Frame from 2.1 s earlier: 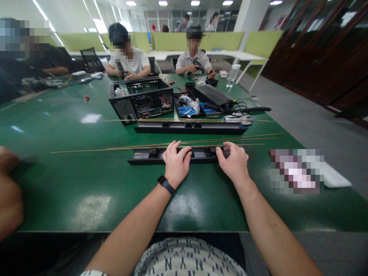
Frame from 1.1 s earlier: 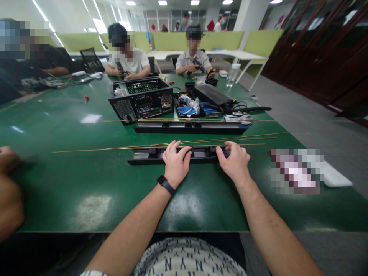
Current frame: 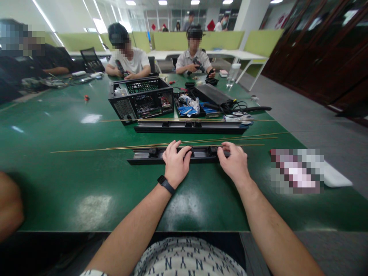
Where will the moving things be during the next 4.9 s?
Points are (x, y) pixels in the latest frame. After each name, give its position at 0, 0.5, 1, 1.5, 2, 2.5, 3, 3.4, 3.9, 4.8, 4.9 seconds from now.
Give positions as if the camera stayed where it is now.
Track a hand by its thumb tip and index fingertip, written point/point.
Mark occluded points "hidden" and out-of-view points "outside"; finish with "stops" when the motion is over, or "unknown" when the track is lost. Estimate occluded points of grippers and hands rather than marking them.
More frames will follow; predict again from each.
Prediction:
long thin brass rod: (158, 148) (157, 148) (157, 148) (156, 148) (155, 148) (153, 149) (151, 149) (149, 149) (147, 149) stops

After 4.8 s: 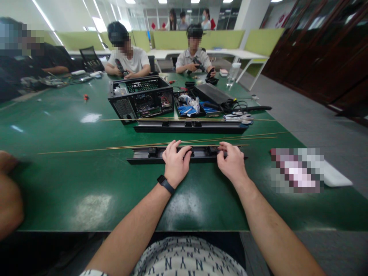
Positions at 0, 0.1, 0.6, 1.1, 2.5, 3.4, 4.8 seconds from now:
long thin brass rod: (145, 149) (144, 149) (143, 149) (141, 148) (137, 149) (138, 148) (132, 148)

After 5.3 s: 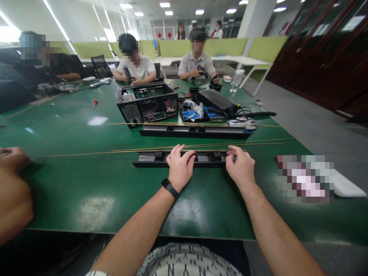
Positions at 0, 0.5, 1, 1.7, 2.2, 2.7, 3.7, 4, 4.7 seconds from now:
long thin brass rod: (144, 152) (148, 152) (148, 152) (149, 152) (149, 152) (149, 152) (151, 151) (152, 152) (155, 152)

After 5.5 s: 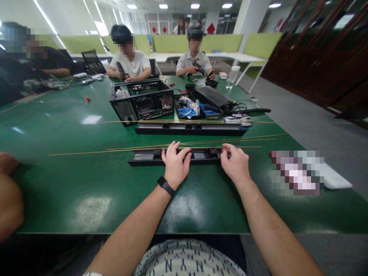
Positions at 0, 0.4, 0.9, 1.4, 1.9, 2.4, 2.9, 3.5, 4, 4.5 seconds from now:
long thin brass rod: (156, 150) (160, 150) (160, 149) (163, 149) (166, 149) (167, 148) stops
right hand: (225, 151)/(221, 146) (229, 150)/(227, 146) (226, 150)/(222, 146) (229, 150)/(227, 144) (228, 150)/(224, 145) (225, 151)/(222, 145) (211, 153)/(218, 145) (213, 152)/(217, 146) (221, 149)/(220, 147) (225, 148)/(224, 147)

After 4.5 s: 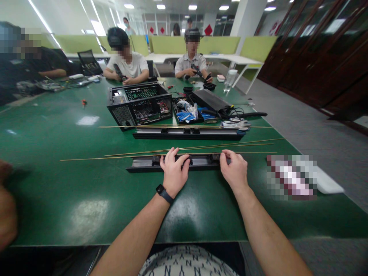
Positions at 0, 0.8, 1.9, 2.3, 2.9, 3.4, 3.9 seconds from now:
right hand: (223, 154)/(222, 152) (213, 158)/(219, 152) (210, 158)/(217, 151) (209, 158)/(216, 152) (214, 155)/(216, 151) (220, 154)/(217, 151) (219, 154)/(218, 151)

